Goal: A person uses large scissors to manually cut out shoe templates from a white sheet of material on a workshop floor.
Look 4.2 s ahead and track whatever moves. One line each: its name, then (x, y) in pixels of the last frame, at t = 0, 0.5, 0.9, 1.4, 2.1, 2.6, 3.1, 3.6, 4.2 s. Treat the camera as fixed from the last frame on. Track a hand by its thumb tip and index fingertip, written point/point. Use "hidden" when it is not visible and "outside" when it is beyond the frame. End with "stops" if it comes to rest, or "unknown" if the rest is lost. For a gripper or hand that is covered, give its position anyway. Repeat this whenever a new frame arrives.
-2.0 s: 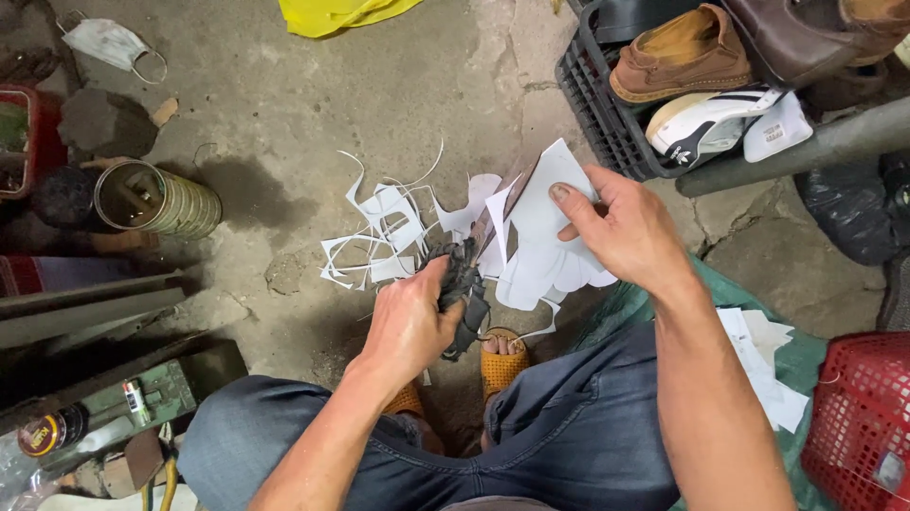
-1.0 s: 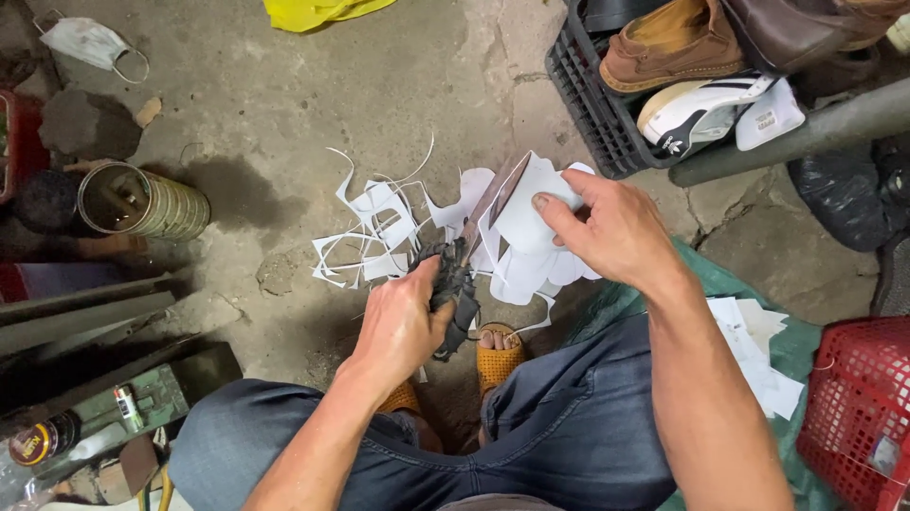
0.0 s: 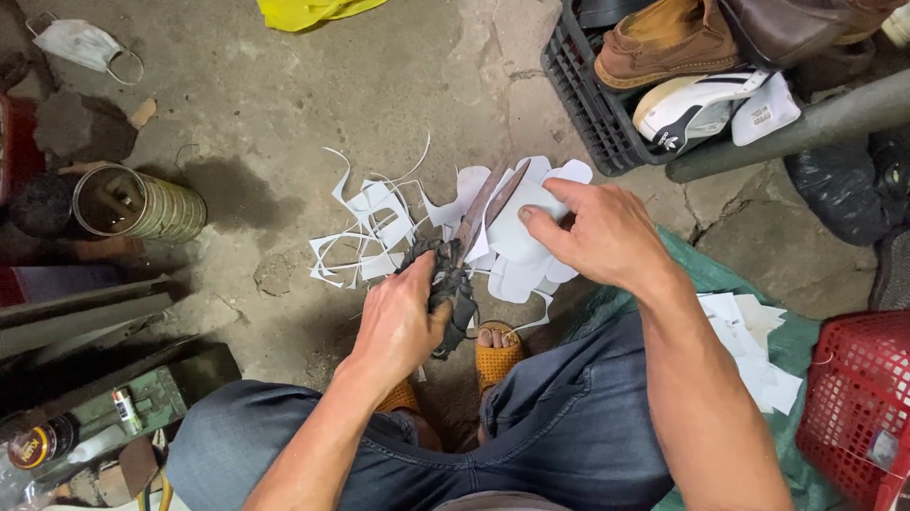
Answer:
large scissors with black wrapped handles: (459, 253) (458, 254) (421, 238) (415, 237) (416, 255) (434, 249) (432, 245) (436, 244) (443, 245)
long white sheet with traced insole outline: hidden hidden hidden hidden (609, 147) (624, 212) (614, 213) (619, 212) (650, 190)
left hand: (439, 309)/(432, 261) (437, 310)/(432, 265) (411, 285)/(393, 259) (398, 294)/(388, 272) (401, 318)/(403, 270) (435, 307)/(414, 251) (436, 303)/(413, 244) (437, 304)/(421, 252) (436, 300)/(429, 254)
right hand: (533, 211)/(551, 226) (527, 207)/(549, 212) (464, 332)/(463, 304) (542, 328)/(556, 375) (553, 183)/(530, 172) (518, 211)/(504, 216) (509, 215)/(500, 239) (512, 220)/(505, 223) (542, 220)/(541, 208)

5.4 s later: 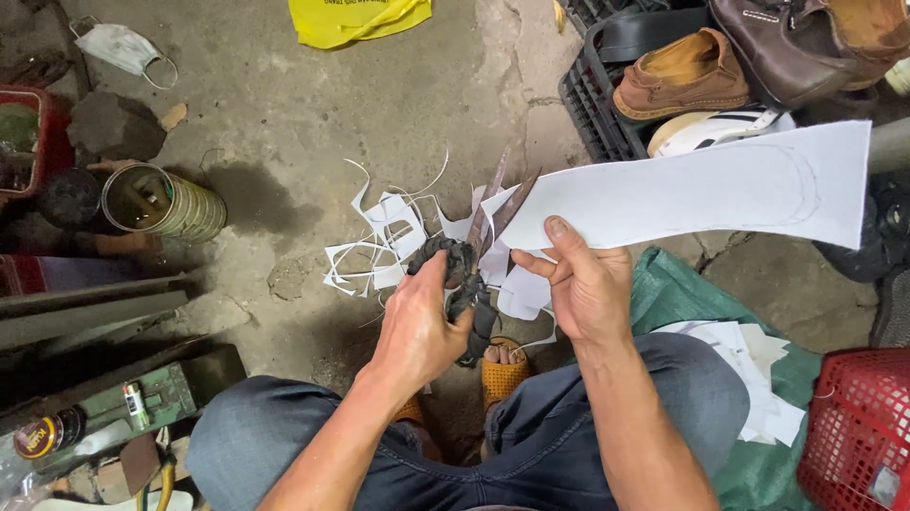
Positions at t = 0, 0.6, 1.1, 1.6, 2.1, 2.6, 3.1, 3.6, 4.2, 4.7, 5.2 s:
large scissors with black wrapped handles: (472, 260) (475, 260) (485, 268) (482, 270) (482, 268) (482, 265) (462, 264) (488, 269) stops
long white sheet with traced insole outline: (685, 194) (687, 186) (686, 144) (663, 132) (657, 125) (670, 124) (691, 134) (699, 143) (672, 170) (671, 167) (689, 150)
left hand: (463, 314)/(450, 259) (456, 317)/(453, 271) (472, 328)/(458, 272) (472, 328)/(454, 268) (470, 325)/(456, 266) (462, 321)/(462, 275) (474, 307)/(474, 264) (473, 327)/(468, 275) (481, 326)/(474, 271) (479, 324)/(474, 273) (467, 323)/(464, 276)
right hand: (556, 227)/(561, 208) (565, 224)/(573, 202) (580, 209)/(578, 189) (567, 211)/(567, 195) (563, 211)/(560, 200) (569, 209)/(565, 198) (589, 203)/(584, 191) (601, 219)/(593, 212) (578, 224)/(567, 215) (578, 229)/(574, 215) (592, 221)/(588, 208)

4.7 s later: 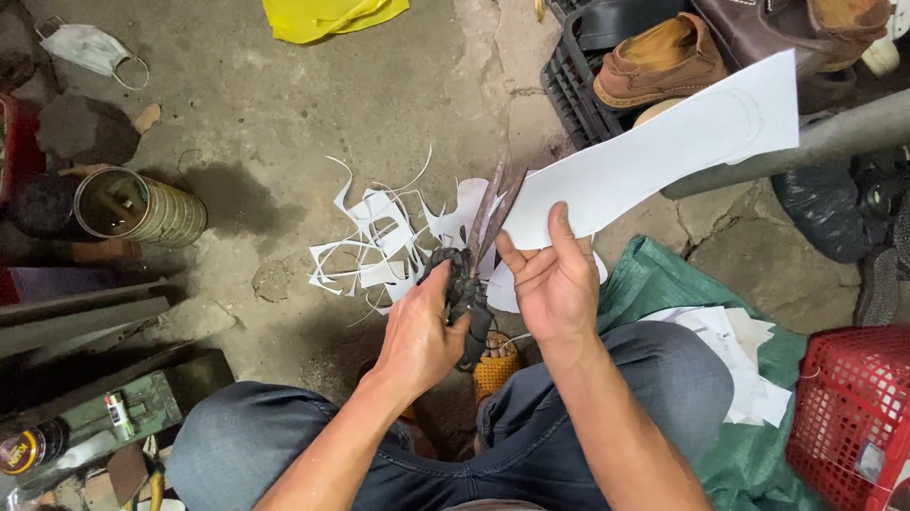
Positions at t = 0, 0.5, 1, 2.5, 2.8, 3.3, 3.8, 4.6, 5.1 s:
long white sheet with traced insole outline: (651, 155) (666, 136) (658, 124) (607, 125) (602, 124) (606, 137) (569, 134) (573, 135) (557, 146)
left hand: (462, 320)/(456, 269) (451, 319)/(446, 272) (453, 321)/(446, 271) (445, 319)/(441, 275) stops
right hand: (560, 220)/(556, 206) (573, 211)/(568, 199) (568, 198)/(559, 190) (545, 205)/(538, 200) (546, 208)/(541, 199) (606, 164)/(579, 171) (575, 159)/(555, 176) (583, 159)/(557, 177) (571, 167)/(544, 190)

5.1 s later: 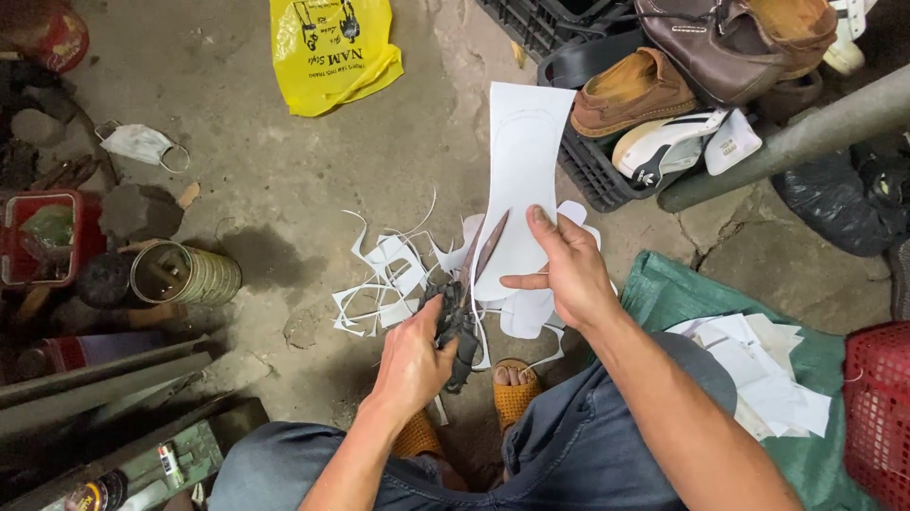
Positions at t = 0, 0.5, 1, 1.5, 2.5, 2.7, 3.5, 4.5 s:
long white sheet with traced insole outline: (522, 186) (519, 189) (529, 210) (543, 210) (524, 213) (525, 215) (521, 212) (516, 220)
right hand: (534, 203)/(518, 225) (530, 215)/(509, 227) (545, 215)/(535, 211) (560, 204)/(543, 224) (541, 204)/(526, 227) (542, 208)/(524, 228) (534, 213)/(513, 232) (523, 233)/(511, 258)

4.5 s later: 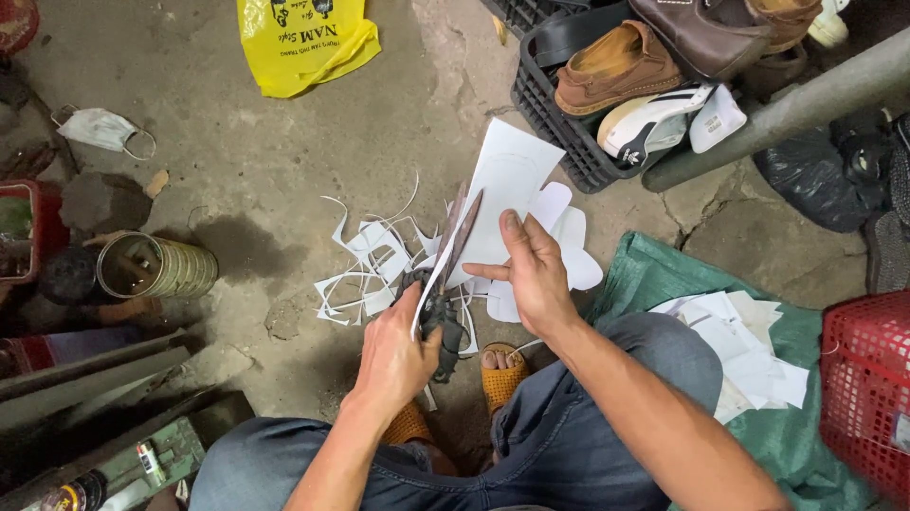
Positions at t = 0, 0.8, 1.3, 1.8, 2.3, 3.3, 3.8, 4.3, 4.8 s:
long white sheet with traced insole outline: (500, 202) (504, 213) (505, 215) (490, 225) (488, 230) (477, 251) (485, 259) (486, 268) (507, 264)
right hand: (508, 216)/(495, 241) (516, 212)/(513, 232) (516, 210)/(523, 247) (496, 226)/(507, 262) (493, 221)/(496, 249) (476, 231)/(468, 239) (488, 230)/(477, 229) (484, 243)/(476, 248) (496, 239)/(507, 244)

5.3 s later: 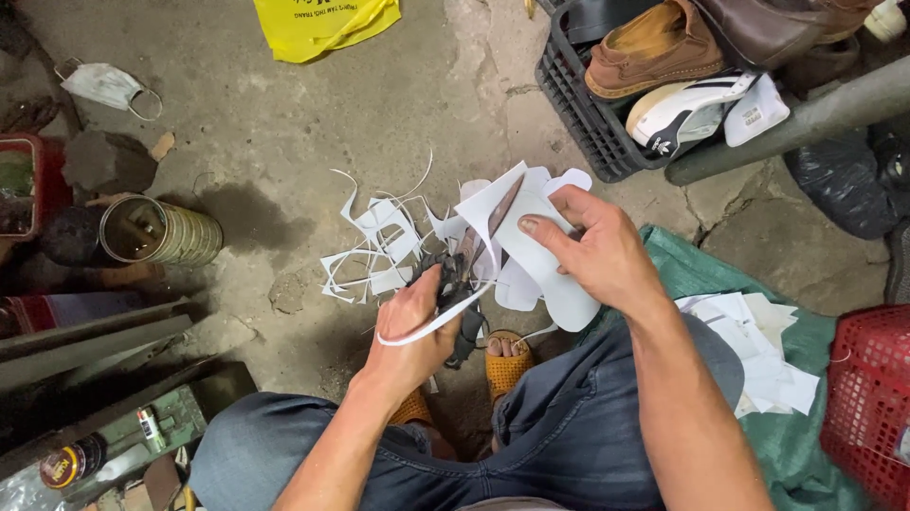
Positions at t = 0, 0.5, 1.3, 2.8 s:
large scissors with black wrapped handles: (465, 264) (460, 267) (468, 275) (466, 284)
left hand: (448, 311)/(442, 276) (451, 321)/(436, 272) (459, 326)/(444, 271) (445, 326)/(439, 310)
right hand: (524, 220)/(534, 220) (521, 225)/(530, 225) (522, 234)/(533, 215) (533, 240)/(537, 190)

